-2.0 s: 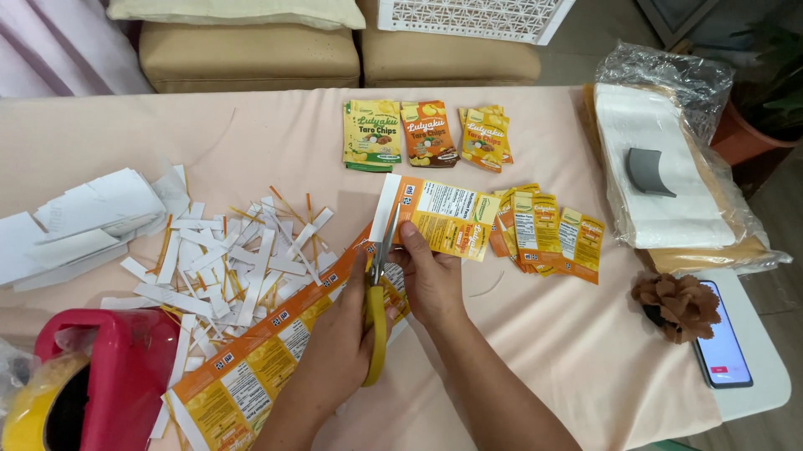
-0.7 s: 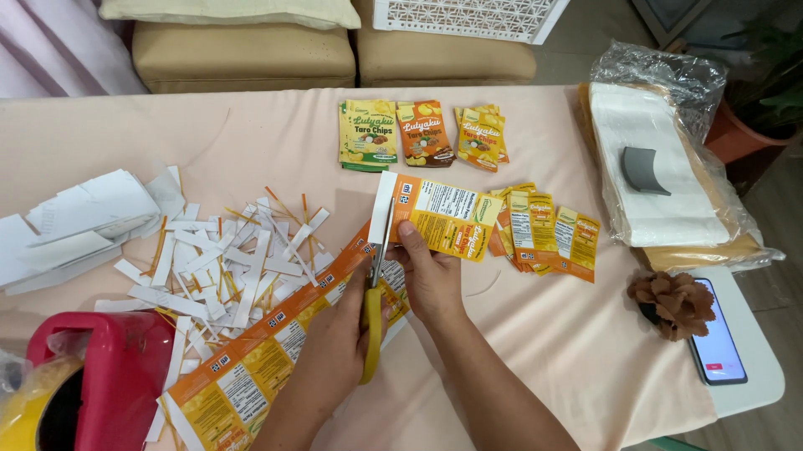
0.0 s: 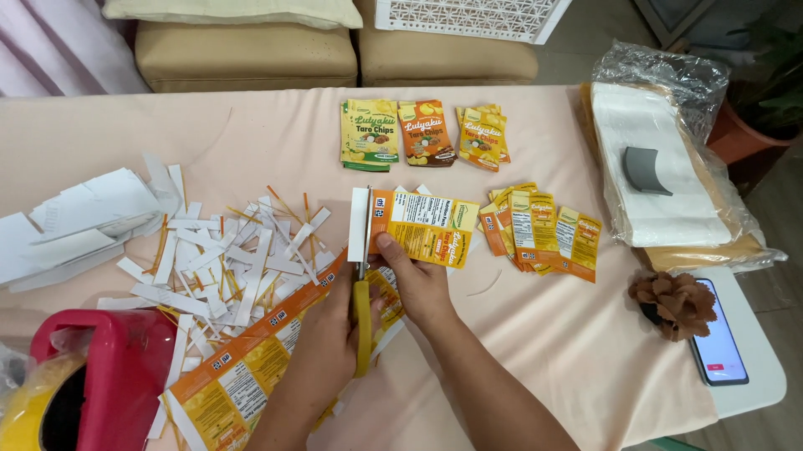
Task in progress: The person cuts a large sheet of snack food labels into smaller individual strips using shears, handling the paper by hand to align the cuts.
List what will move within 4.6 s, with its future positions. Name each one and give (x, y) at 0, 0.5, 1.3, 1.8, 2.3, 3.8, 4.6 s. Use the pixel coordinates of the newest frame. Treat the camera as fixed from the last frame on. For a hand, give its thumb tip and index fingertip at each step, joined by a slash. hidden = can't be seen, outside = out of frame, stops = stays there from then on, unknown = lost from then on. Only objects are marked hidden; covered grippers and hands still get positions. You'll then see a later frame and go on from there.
yellow-handled scissors: (361, 286) (350, 279) (265, 266) (203, 279) (192, 319) (345, 287) (266, 261)
single yellow-orange snack label: (418, 227) (404, 226) (549, 203) (535, 233) (535, 233) (535, 233) hidden
long strip of yellow-orange snack labels: (284, 343) (284, 343) (284, 343) (284, 343) (329, 343) (406, 308) (462, 218)
left hand: (379, 304)/(370, 266) (375, 295)/(369, 275) (291, 261)/(265, 230) (241, 278)/(208, 238) (228, 322)/(184, 280) (375, 318)/(367, 250) (311, 265)/(278, 214)
right hand: (383, 237)/(381, 231) (372, 238)/(370, 235) (560, 222)/(567, 198) (394, 315)/(414, 256) (395, 308)/(413, 240) (410, 341)/(381, 297) (403, 235)/(404, 239)

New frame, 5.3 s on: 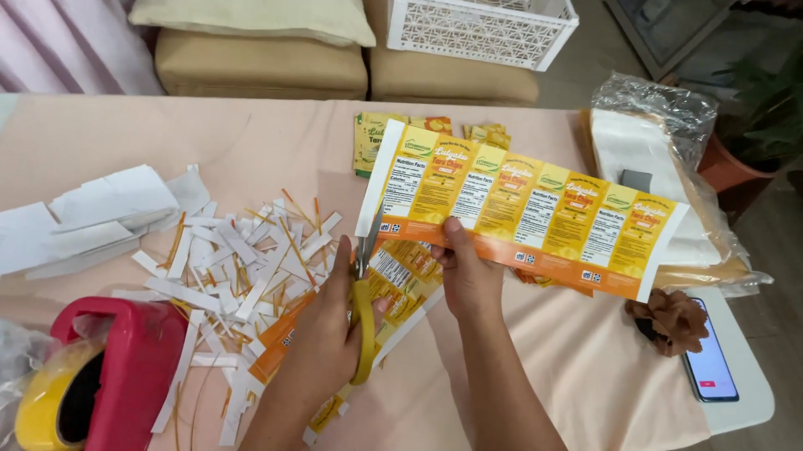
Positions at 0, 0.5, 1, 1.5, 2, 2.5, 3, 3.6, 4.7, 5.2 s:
long strip of yellow-orange snack labels: (522, 209) (510, 204) (509, 206) stops

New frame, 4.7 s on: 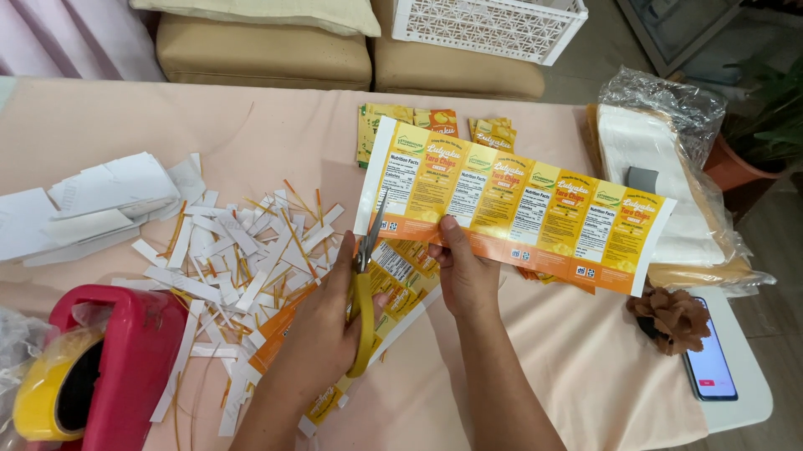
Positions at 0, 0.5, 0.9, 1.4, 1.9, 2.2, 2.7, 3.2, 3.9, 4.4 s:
yellow-handled scissors: (361, 282) (360, 280) (361, 280) (351, 277) (352, 277) (348, 276) (347, 277) (337, 270) (336, 269) (280, 258)
long strip of yellow-orange snack labels: (512, 205) (512, 205) (511, 205) (498, 214) (499, 212) (493, 219) (493, 220) (480, 225) (475, 229) (473, 203)
left hand: (383, 298)/(349, 230) (379, 301)/(353, 235) (377, 300)/(357, 237) (373, 292)/(351, 225) (375, 291)/(363, 252) (373, 292)/(348, 225) (370, 292)/(346, 228) (359, 289)/(345, 243) (358, 280)/(349, 247) (308, 256)/(312, 240)
right hand: (447, 220)/(463, 200) (449, 219)/(466, 199) (443, 223)/(455, 205) (424, 230)/(435, 214) (424, 230)/(431, 224) (414, 235)/(424, 241) (412, 235)/(421, 239) (401, 242)/(409, 237) (399, 245)/(409, 226) (406, 259)/(414, 220)

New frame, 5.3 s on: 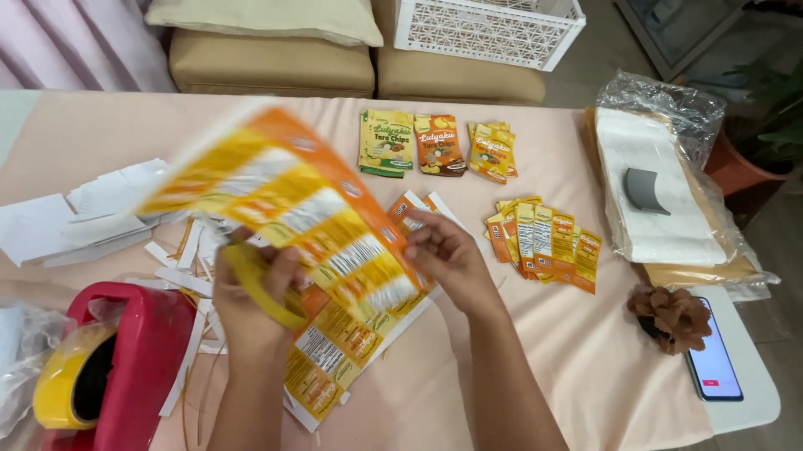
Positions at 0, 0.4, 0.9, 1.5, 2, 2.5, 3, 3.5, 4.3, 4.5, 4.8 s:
yellow-handled scissors: (241, 257) (242, 281) (360, 279) (399, 303) (388, 300) (383, 299) (384, 299) (384, 299) (379, 292) stops
long strip of yellow-orange snack labels: (295, 213) (253, 198) (386, 152) (369, 132) (396, 186) (360, 196) (358, 198) (361, 196) (334, 216) (329, 218) (326, 219)
left hand: (297, 246)/(257, 230) (288, 244)/(280, 256) (386, 294)/(390, 286) (412, 321)/(386, 257) (402, 318)/(382, 267) (394, 314)/(370, 263) (395, 315)/(375, 266) (396, 316)/(378, 270) (395, 308)/(380, 256) stops
right hand: (406, 254)/(409, 214) (395, 253)/(445, 205) (459, 217)/(486, 179) (458, 221)/(495, 180) (433, 225)/(460, 185) (412, 234)/(435, 191) (412, 234)/(434, 192) (413, 233)/(436, 191) (395, 245)/(412, 197) stops

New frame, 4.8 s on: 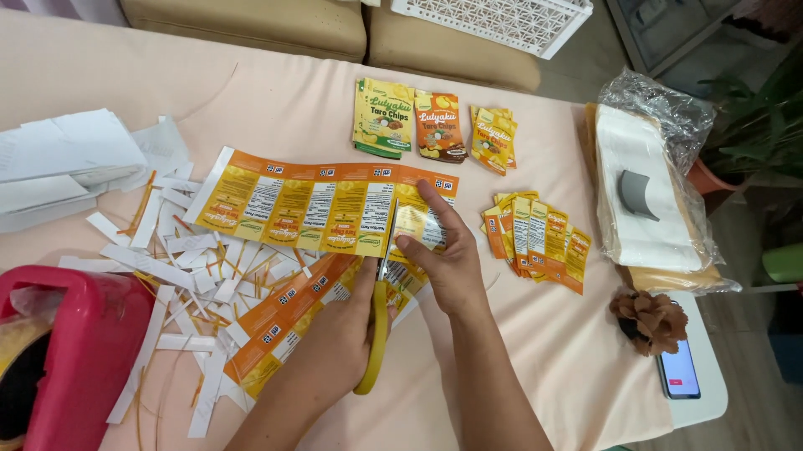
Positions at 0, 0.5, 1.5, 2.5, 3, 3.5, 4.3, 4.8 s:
yellow-handled scissors: (380, 289) (373, 283) (366, 278) (362, 271) (375, 284) (286, 242) (266, 247) (370, 278)
long strip of yellow-orange snack labels: (330, 208) (310, 218) (294, 229) (291, 230) (259, 236) (259, 236) (423, 128) (545, 190)
single yellow-orange snack label: hidden hidden hidden (398, 225) (511, 213) (609, 268) stops
left hand: (395, 312)/(375, 248) (392, 303)/(382, 275) (387, 296)/(384, 254) (387, 288)/(361, 216) (399, 304)/(379, 238) (316, 250)/(275, 190) (307, 259)/(236, 195) (386, 297)/(367, 222)
right hand: (397, 239)/(420, 185) (385, 245)/(404, 190) (376, 252)/(390, 197) (374, 255)/(381, 200) (484, 212)/(520, 204) (412, 215)/(423, 188) (401, 221)/(397, 199) (415, 219)/(427, 200)

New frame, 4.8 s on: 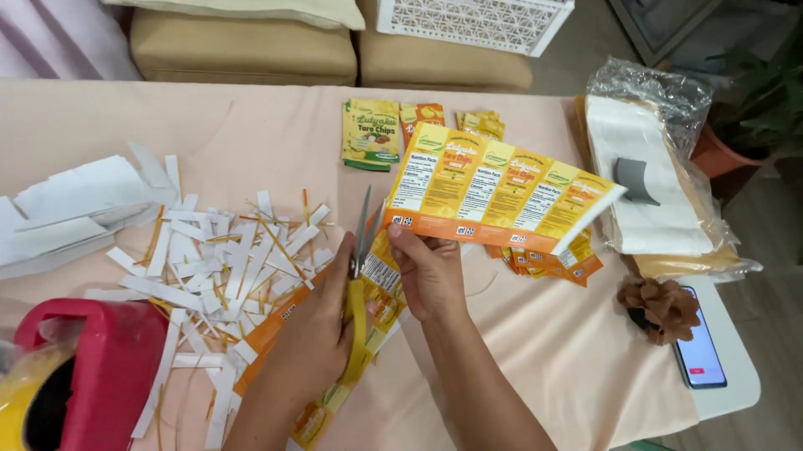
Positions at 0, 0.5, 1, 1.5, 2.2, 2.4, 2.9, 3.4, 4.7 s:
yellow-handled scissors: (355, 287) (369, 291) (369, 291) (368, 291) (362, 288) (363, 289) (363, 288) (344, 282) (318, 275)
long strip of yellow-orange snack labels: (496, 188) (482, 191) (468, 191) (480, 193) (483, 202) (478, 203) (476, 202) (441, 216) (433, 212)
left hand: (370, 303)/(349, 234) (374, 317)/(358, 243) (369, 321)/(357, 241) (382, 305)/(360, 241) (375, 306)/(349, 236) (378, 307)/(352, 236) (376, 307)/(351, 238) (359, 297)/(325, 230) (352, 282)/(348, 277)
right hand: (394, 227)/(406, 208) (399, 229)/(404, 216) (394, 229)/(397, 219) (392, 232)/(400, 215) (397, 232)/(416, 204) (397, 232)/(419, 204) (396, 232)/(416, 204) (366, 247)/(387, 217) (367, 245)/(379, 226)

